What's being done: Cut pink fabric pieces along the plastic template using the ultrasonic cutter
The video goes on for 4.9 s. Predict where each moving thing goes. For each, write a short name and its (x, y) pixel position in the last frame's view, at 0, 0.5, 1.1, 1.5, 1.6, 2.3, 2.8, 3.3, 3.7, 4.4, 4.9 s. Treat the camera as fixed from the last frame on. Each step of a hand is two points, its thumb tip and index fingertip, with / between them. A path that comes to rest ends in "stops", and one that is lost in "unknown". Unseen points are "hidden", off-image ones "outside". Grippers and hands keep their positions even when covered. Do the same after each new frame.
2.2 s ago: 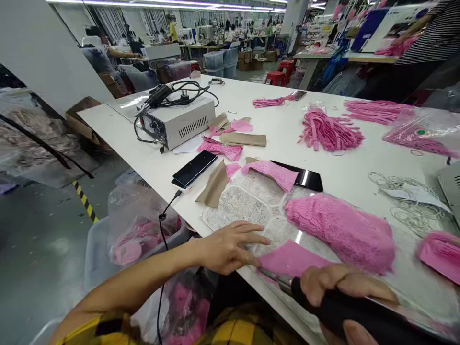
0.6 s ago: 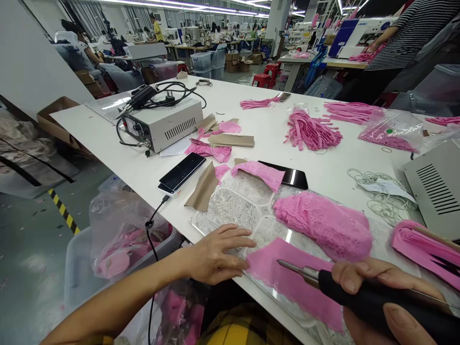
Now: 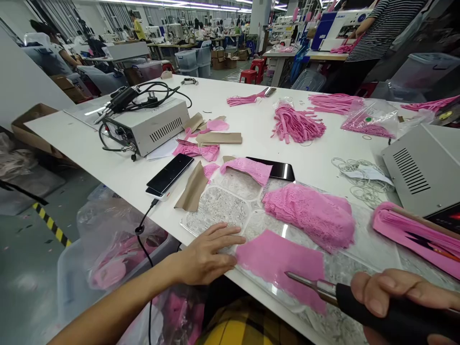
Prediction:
black handheld ultrasonic cutter: (392, 315) outside outside (347, 307) stops
flat pink fabric piece: (282, 265) (282, 265) (282, 265) (282, 265) (281, 259) (287, 259) stops
left hand: (234, 266)/(235, 265) (231, 255)/(239, 257) (224, 255)/(237, 260) (225, 265)/(234, 265) (226, 266)/(234, 266) (226, 267)/(233, 267) (226, 268)/(238, 264) (224, 264)/(239, 261) (219, 267)/(235, 265) (226, 277)/(235, 264) (223, 270)/(234, 263)
right hand: (431, 326)/(413, 298) outside outside (263, 282)/(256, 283) (253, 269)/(245, 272) (244, 257)/(243, 266) (244, 255)/(244, 265) (244, 251)/(247, 264) (243, 253)/(246, 266) (243, 257)/(246, 271) (245, 254)/(242, 260)

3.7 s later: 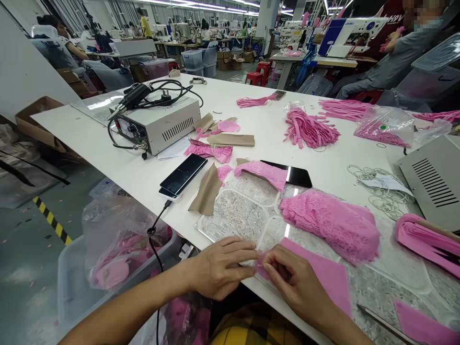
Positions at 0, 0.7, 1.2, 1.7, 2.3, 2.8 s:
left hand: (239, 276)/(257, 274) (248, 286)/(256, 274) (244, 279)/(256, 272) (244, 279)/(255, 272) (244, 278)/(255, 274) (242, 275)/(257, 271)
right hand: (266, 261)/(269, 276) (264, 266)/(268, 281) (268, 263)/(264, 269) (266, 259)/(261, 266) (264, 265)/(258, 268) (263, 263)/(258, 268)

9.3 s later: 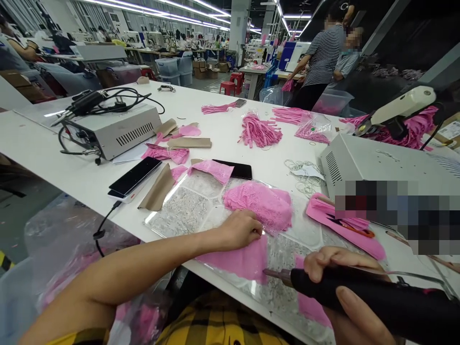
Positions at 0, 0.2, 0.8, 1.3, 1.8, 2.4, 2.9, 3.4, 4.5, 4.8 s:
black handheld ultrasonic cutter: (370, 292) (370, 293) (286, 278) (228, 267) (226, 261) (217, 260) (217, 261) (233, 245) (263, 235) (280, 233)
left hand: (256, 235)/(257, 238) (262, 235)/(262, 238) (205, 228)/(219, 238) (185, 246)/(199, 258) (189, 241)/(202, 253) (185, 241)/(201, 254) (186, 243)/(200, 256) (178, 246)/(193, 254) (185, 245)/(200, 248) (212, 249)/(221, 242)

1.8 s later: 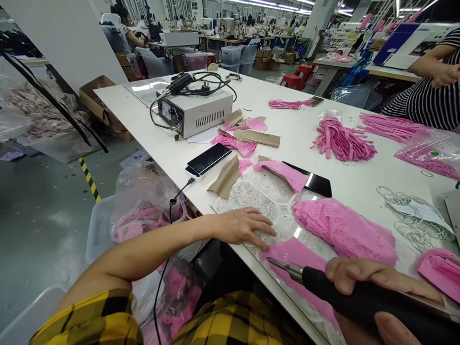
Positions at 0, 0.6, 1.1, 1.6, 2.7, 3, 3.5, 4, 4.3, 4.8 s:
black handheld ultrasonic cutter: (367, 303) (348, 294) (348, 295) (371, 284) (424, 291) (455, 300) (448, 292) (450, 291) (441, 288) (417, 285)
left hand: (253, 236)/(264, 254) (248, 234)/(264, 255) (249, 237)/(262, 256) (244, 238)/(257, 252) (255, 242)/(272, 252) (287, 258)/(295, 255) (286, 259)/(292, 253) (285, 259)/(293, 253) (276, 256)/(287, 253) (262, 260)/(277, 262)
right hand: (378, 304)/(378, 287) (356, 294)/(360, 279) (344, 288)/(352, 285) (366, 278)/(371, 268) (426, 281)/(435, 273) (412, 269)/(426, 263) (410, 266)/(417, 258) (400, 263)/(411, 259) (420, 271)/(430, 263) (403, 272)/(408, 261)

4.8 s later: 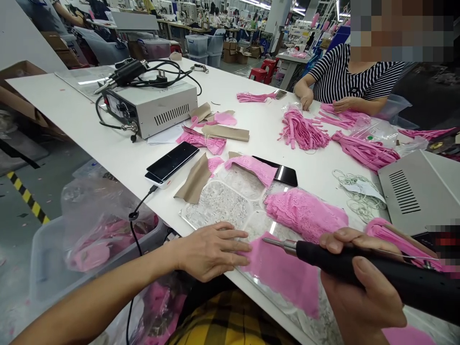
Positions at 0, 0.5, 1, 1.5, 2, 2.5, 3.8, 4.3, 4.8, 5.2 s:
black handheld ultrasonic cutter: (367, 270) (361, 270) (372, 270) (361, 269) (358, 267) (346, 273) (420, 285) outside outside outside
left hand: (235, 269)/(251, 266) (235, 277)/(249, 266) (233, 277)/(249, 266) (233, 278)/(249, 267) (231, 278)/(247, 268) (228, 276)/(245, 268) (259, 256)/(270, 246) (256, 255)/(271, 244) stops
right hand: (355, 259)/(358, 247) (347, 257)/(352, 248) (363, 259)/(364, 246) (348, 258)/(351, 247) (346, 258)/(350, 249) (337, 264)/(340, 254) (382, 260)/(389, 252) (424, 277)/(431, 269) (423, 280)/(429, 273) outside

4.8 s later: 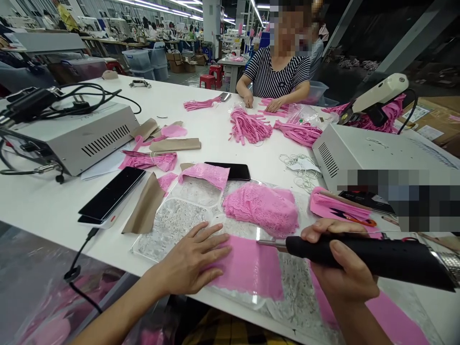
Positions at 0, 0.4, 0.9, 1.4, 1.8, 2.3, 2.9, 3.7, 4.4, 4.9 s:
black handheld ultrasonic cutter: (361, 254) (393, 259) (413, 275) (420, 273) (415, 272) (418, 273) (447, 292) (446, 292) (440, 314) (438, 312)
left hand: (220, 269)/(234, 251) (218, 267)/(233, 250) (279, 271)/(278, 255) (275, 270)/(281, 256) (275, 268)/(281, 256) (275, 269)/(281, 256) (274, 281)/(276, 261) (276, 287)/(278, 268) (286, 334)/(291, 306) (290, 335)/(294, 308)
right hand: (333, 242)/(334, 234) (368, 248)/(370, 237) (384, 258)/(388, 249) (387, 256)/(388, 246) (381, 257)/(386, 246) (373, 254)/(376, 249) (402, 272)/(407, 262) (405, 273)/(403, 264) (413, 301)/(407, 289) (408, 300)/(406, 288)

